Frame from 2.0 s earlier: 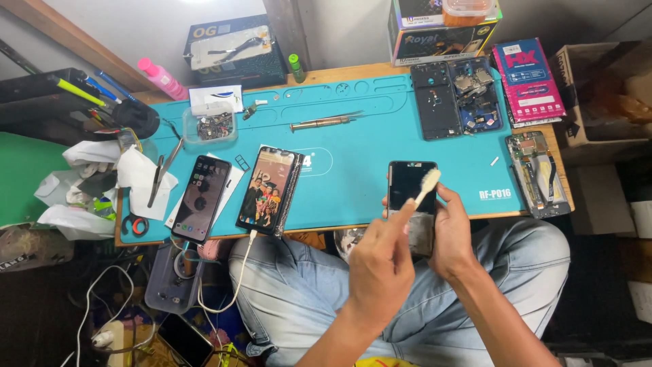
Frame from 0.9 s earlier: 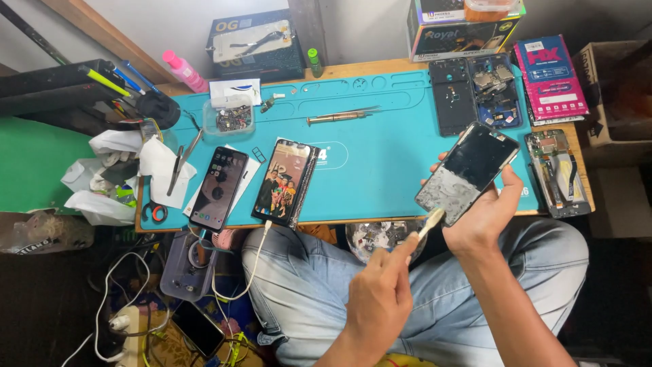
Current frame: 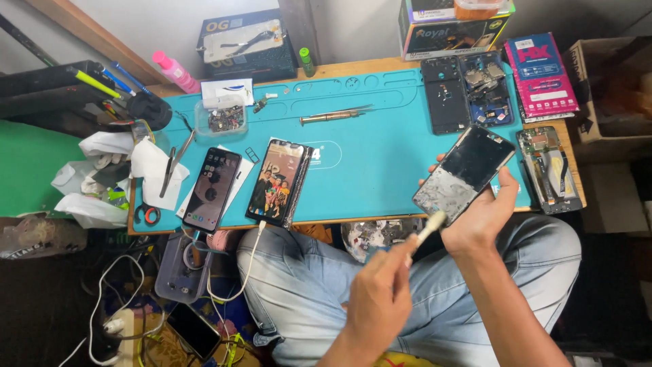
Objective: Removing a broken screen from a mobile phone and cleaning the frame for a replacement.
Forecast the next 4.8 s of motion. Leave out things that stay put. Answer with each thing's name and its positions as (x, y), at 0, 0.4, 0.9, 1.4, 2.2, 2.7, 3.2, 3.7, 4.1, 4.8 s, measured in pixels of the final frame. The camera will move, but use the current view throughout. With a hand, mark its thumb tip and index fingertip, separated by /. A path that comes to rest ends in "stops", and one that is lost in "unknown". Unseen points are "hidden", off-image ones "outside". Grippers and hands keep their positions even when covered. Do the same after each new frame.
black and gray phone frame: (464, 176) (435, 187) (436, 191) (448, 179) (469, 184) (454, 177) (454, 184) (441, 184) (437, 188) (485, 187)
green and white toothbrush: (412, 249) (398, 202) (419, 217) (422, 243) (369, 170) (362, 170) (362, 170) (362, 170) (362, 170) (353, 157)
curved silver tweezers: (183, 150) (183, 150) (183, 150) (183, 150) (183, 150) (183, 150) (183, 150) (183, 150) (132, 124) (331, 159)
left hand: (401, 262)/(412, 238) (386, 223)/(397, 196) (410, 233)/(420, 207) (411, 252)/(422, 228) (377, 186)/(379, 165) (460, 250)/(448, 198) (376, 198)/(378, 190) (186, 160)/(189, 154) (176, 130)/(181, 134) (347, 163)/(338, 170)
right hand: (502, 167)/(458, 145) (470, 168)/(424, 156) (463, 170)/(416, 162) (480, 160)/(431, 153) (512, 163)/(455, 156) (493, 153)/(440, 143) (482, 158)/(441, 152) (464, 150)/(428, 149) (450, 159)/(430, 149) (513, 166)/(477, 152)

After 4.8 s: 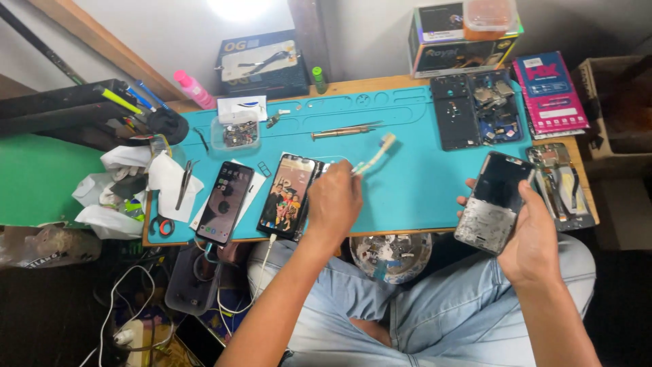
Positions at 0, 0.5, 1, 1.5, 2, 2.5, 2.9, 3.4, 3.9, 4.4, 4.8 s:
black and gray phone frame: (495, 202) (454, 177) (437, 177) (426, 174) (429, 171) (449, 175) (451, 181) (426, 188) (417, 195) (412, 199) (410, 199)
green and white toothbrush: (363, 169) (346, 164) stops
curved silver tweezers: (341, 171) (371, 203) (384, 187) (379, 196) (373, 185) (392, 203) (383, 204) (401, 204) (399, 187) (416, 202) (418, 205)
left hand: (357, 176)/(348, 182) (368, 194)/(370, 187) (386, 188)/(377, 186) (377, 189)/(368, 188) (382, 190)/(374, 189) (385, 196)/(378, 194) (385, 198)/(377, 196) (405, 199)/(400, 194) (410, 194)/(404, 189) (415, 194)/(409, 191) (419, 196)/(413, 191)
right hand: (523, 181)/(487, 167) (484, 150)/(437, 146) (476, 152)/(420, 142) (466, 150)/(413, 137) (471, 154)/(417, 137) (497, 162)/(445, 134) (502, 165)/(448, 136) (458, 150)/(406, 152) (431, 150)/(395, 179) (423, 157)/(400, 192) (424, 162)/(402, 193)

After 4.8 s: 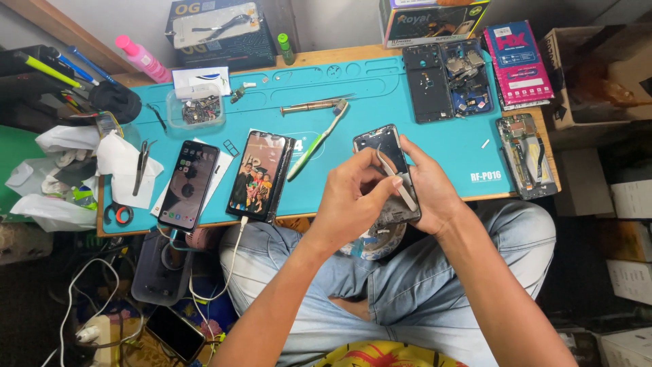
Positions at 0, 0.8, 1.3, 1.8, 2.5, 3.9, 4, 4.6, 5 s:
black and gray phone frame: (387, 175) (377, 196) (370, 212) (369, 208) (369, 182) (399, 144) (397, 146) (398, 142) (403, 138)
curved silver tweezers: (395, 180) (385, 202) (364, 193) (359, 201) (346, 168) (408, 128) (422, 140) (394, 133) (390, 133)
left hand: (397, 172)/(390, 167) (383, 191)/(377, 184) (370, 198)/(368, 191) (355, 196)/(353, 190) (347, 170)/(342, 167) (425, 136)/(412, 131) (425, 133)/(412, 130) (401, 134)/(391, 126) (400, 136)/(390, 131)
right hand: (401, 137)/(379, 170) (378, 142)/(369, 190) (370, 162)/(353, 201) (366, 157)/(352, 189) (367, 138)/(350, 172) (403, 113)/(397, 140) (404, 113)/(393, 139) (403, 107)/(385, 126) (411, 103)/(386, 121)

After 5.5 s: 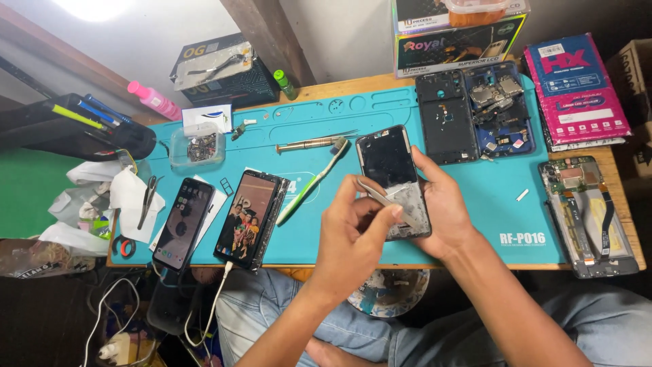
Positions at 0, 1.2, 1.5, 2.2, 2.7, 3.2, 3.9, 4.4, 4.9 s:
curved silver tweezers: (389, 204) (352, 188) (372, 210) (355, 196) (358, 193) (366, 199) (345, 181) (353, 185) (376, 197)
left hand: (393, 199)/(377, 188) (372, 194)/(356, 194) (375, 205)/(360, 203) (373, 203)/(359, 193) (367, 195)/(353, 187) (372, 198)/(357, 190) (363, 188)/(349, 182) (363, 184)/(349, 181) (380, 195)/(362, 190)
right hand: (408, 147)/(378, 164) (409, 151)/(368, 166) (406, 154)/(371, 172) (405, 159)/(375, 170) (407, 158)/(375, 169) (423, 155)/(380, 158) (433, 173)/(386, 158) (438, 172)/(393, 151) (438, 182)/(392, 154)

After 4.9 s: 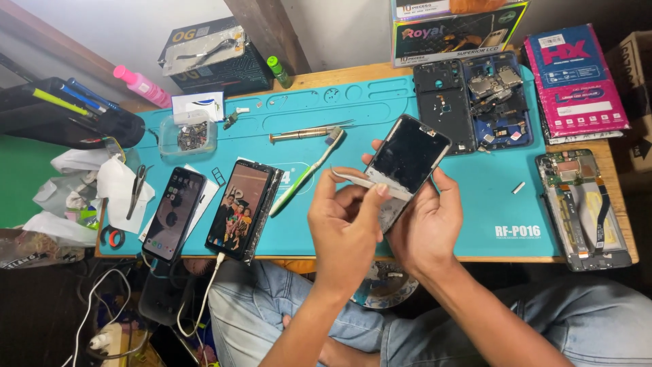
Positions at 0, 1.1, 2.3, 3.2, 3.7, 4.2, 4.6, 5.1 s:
black and gray phone frame: (401, 175) (401, 176) (375, 196) (377, 198) (376, 197) (380, 194) stops
curved silver tweezers: (373, 186) (349, 175) (367, 188) (370, 187) (380, 211) (368, 201) (377, 212) (368, 201)
left hand: (377, 184)/(359, 179) (369, 181)/(354, 176) (377, 190)/(362, 184) (384, 200)/(374, 186) (385, 207)/(375, 193) (379, 206)/(367, 195) (387, 213)/(374, 201) (382, 211)/(370, 201)
right hand: (436, 171)/(390, 142) (436, 171)/(390, 144) (396, 164)/(361, 167) (388, 165)/(360, 178) (386, 162)/(360, 176) (392, 165)/(363, 176) stops

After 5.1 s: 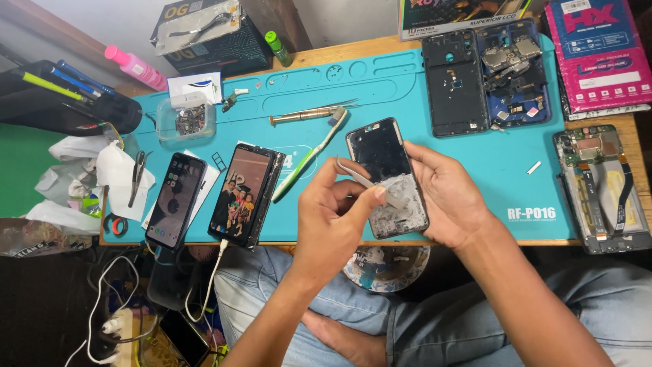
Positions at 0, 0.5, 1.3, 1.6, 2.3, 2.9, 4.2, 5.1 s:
curved silver tweezers: (372, 187) (390, 200) (394, 199) (384, 181) (385, 178) (382, 175) (373, 170) (385, 184)
left hand: (388, 197)/(374, 186) (401, 202)/(388, 192) (403, 203)/(395, 190) (405, 200)/(397, 188) (396, 187)/(389, 177) (400, 192)/(395, 178) (385, 179)/(378, 169) (395, 195)/(385, 183)
right hand: (400, 146)/(371, 157) (399, 137)/(369, 156) (398, 144)/(376, 167) (398, 145)/(377, 167) (391, 143)/(368, 164) (395, 138)/(367, 162) (386, 143)/(351, 160) (395, 141)/(354, 160)

